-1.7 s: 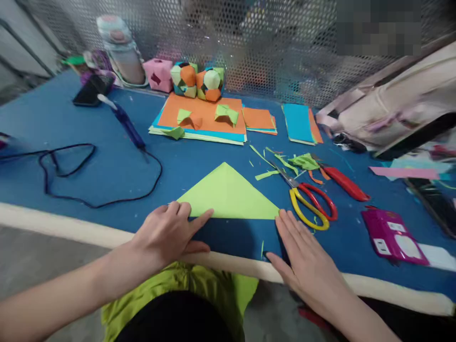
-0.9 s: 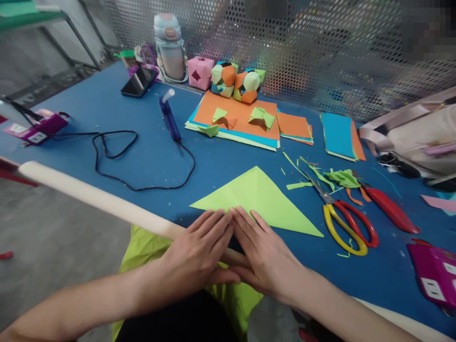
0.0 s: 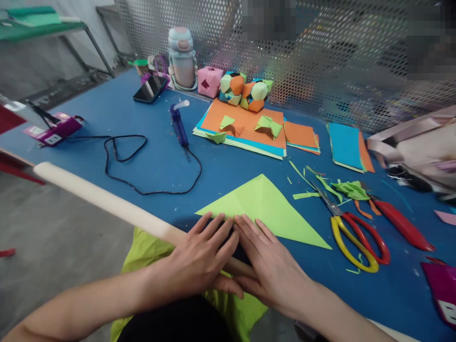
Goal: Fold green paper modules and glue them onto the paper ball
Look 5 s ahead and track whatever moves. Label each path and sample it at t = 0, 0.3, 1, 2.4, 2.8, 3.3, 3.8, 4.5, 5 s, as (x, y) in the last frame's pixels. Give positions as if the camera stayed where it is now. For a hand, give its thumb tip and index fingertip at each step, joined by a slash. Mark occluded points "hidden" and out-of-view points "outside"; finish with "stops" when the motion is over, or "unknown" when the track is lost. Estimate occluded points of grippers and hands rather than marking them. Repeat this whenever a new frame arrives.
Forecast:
green paper sheet: (261, 207) (261, 207) (261, 207) (261, 208) (267, 205) (278, 229) (280, 203) (266, 183) (260, 180)
left hand: (245, 304)/(239, 233) (240, 306)/(240, 232) (238, 289)/(235, 234) (222, 229)/(239, 205) (231, 197)/(253, 171) (234, 200)/(249, 193) (226, 178)/(239, 182) (232, 179)/(239, 169) (228, 179)/(234, 165)
right hand: (236, 270)/(232, 227) (232, 274)/(232, 227) (295, 279)/(315, 231) (274, 195)/(270, 179) (277, 181)/(276, 168) (281, 186)/(274, 189) (320, 164)/(322, 165) (317, 168)/(317, 167) (293, 181)/(289, 173)

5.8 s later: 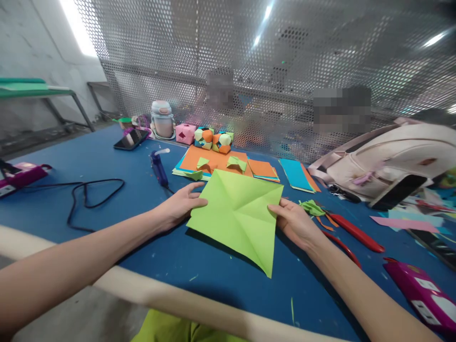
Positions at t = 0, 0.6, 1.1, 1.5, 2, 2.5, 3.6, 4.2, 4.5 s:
green paper sheet: (238, 212) (236, 213) (243, 228) (243, 233) (247, 234) (249, 235) (245, 214) (256, 223) (244, 211)
left hand: (212, 202)/(208, 185) (214, 206)/(216, 190) (220, 212)/(220, 199) (219, 212)/(221, 205) (215, 210)/(213, 209) (214, 205)/(215, 211) (222, 209)/(225, 203) (226, 208)/(228, 202) (212, 187)/(218, 186)
right hand: (266, 205)/(262, 198) (263, 216)/(259, 210) (267, 221)/(264, 212) (267, 223)/(267, 218) (272, 222)/(273, 221) (274, 222)/(279, 225) (274, 213)/(276, 200) (255, 196)/(257, 204) (249, 188)/(254, 200)

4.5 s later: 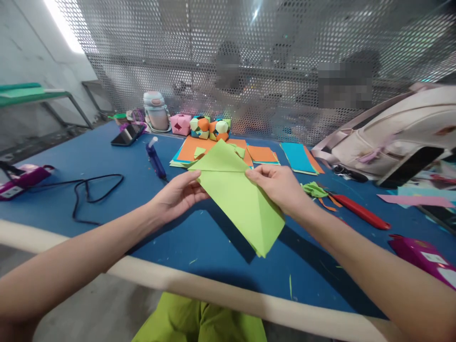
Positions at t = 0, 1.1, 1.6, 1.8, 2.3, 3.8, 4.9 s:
green paper sheet: (239, 197) (235, 209) (229, 209) (229, 208) (230, 202) (235, 204) (232, 210)
red and black utility knife: (359, 211) (359, 211) (342, 199) (345, 200) (369, 194) (317, 238) (309, 246)
left hand: (205, 175)/(212, 173) (222, 204)/(224, 186) (207, 196)/(225, 195) (209, 196)/(224, 197) (253, 226)/(259, 220) (254, 231)/(257, 207) (238, 220)/(252, 217)
right hand: (243, 172)/(249, 184) (244, 221)/(244, 222) (342, 203)/(336, 201) (352, 205)/(346, 198) (369, 201)/(356, 197) (313, 230)/(296, 227) (316, 256)/(300, 236)

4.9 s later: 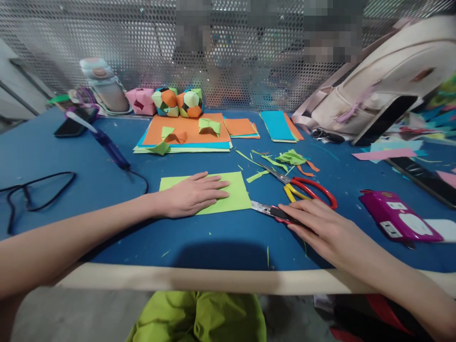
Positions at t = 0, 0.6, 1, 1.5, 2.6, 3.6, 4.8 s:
red and black utility knife: (285, 217) (282, 218) (279, 223) (275, 224) (251, 225) (242, 230) (227, 236)
right hand: (291, 225)/(277, 208) (288, 227)/(273, 211) (284, 229)/(268, 215) (279, 231)/(264, 217) (263, 233)/(249, 218) (254, 237)/(243, 222) (242, 240)/(229, 228)

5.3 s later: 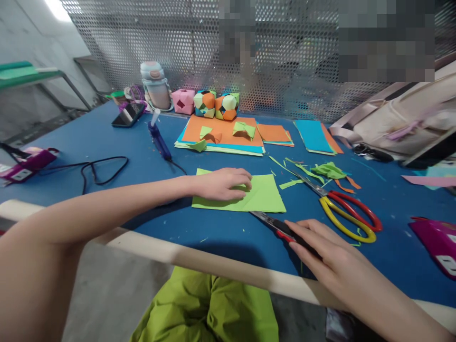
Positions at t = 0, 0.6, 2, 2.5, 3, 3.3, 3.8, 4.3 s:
red and black utility knife: (286, 232) (278, 228) (255, 225) (250, 226) (241, 225) (237, 225) (225, 224) (237, 228)
left hand: (245, 195)/(248, 193) (218, 196)/(232, 191) stops
right hand: (292, 241)/(280, 226) (284, 235)/(275, 222) (264, 237)/(257, 223) (255, 237)/(250, 221) (246, 236)/(242, 221) (239, 234)/(235, 221) (229, 232)/(223, 219) (243, 238)/(235, 223)

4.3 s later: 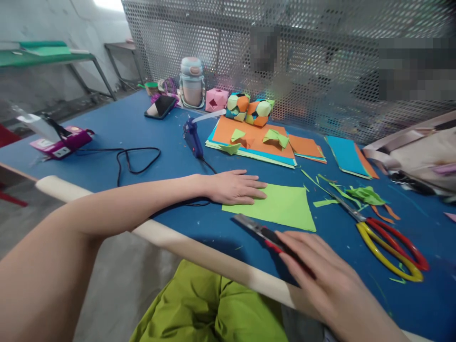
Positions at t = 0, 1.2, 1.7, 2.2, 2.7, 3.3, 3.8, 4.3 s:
green paper sheet: (270, 204) (264, 189) (256, 159) (266, 171) (255, 193) stops
red and black utility knife: (274, 241) (359, 224) (359, 224) (359, 224) (359, 224) (359, 224) (359, 224) hidden
left hand: (252, 205)/(266, 199) (247, 189)/(248, 178) (244, 155)/(244, 143) (248, 168)/(250, 159) (239, 182)/(250, 177) (240, 189)/(253, 181) stops
right hand: (288, 255)/(276, 236) (251, 324)/(196, 292) (326, 181)/(314, 178) (310, 189)/(298, 185) (288, 187)/(291, 177) (286, 187)/(285, 181) (286, 187)/(284, 189) (285, 184)/(287, 184)

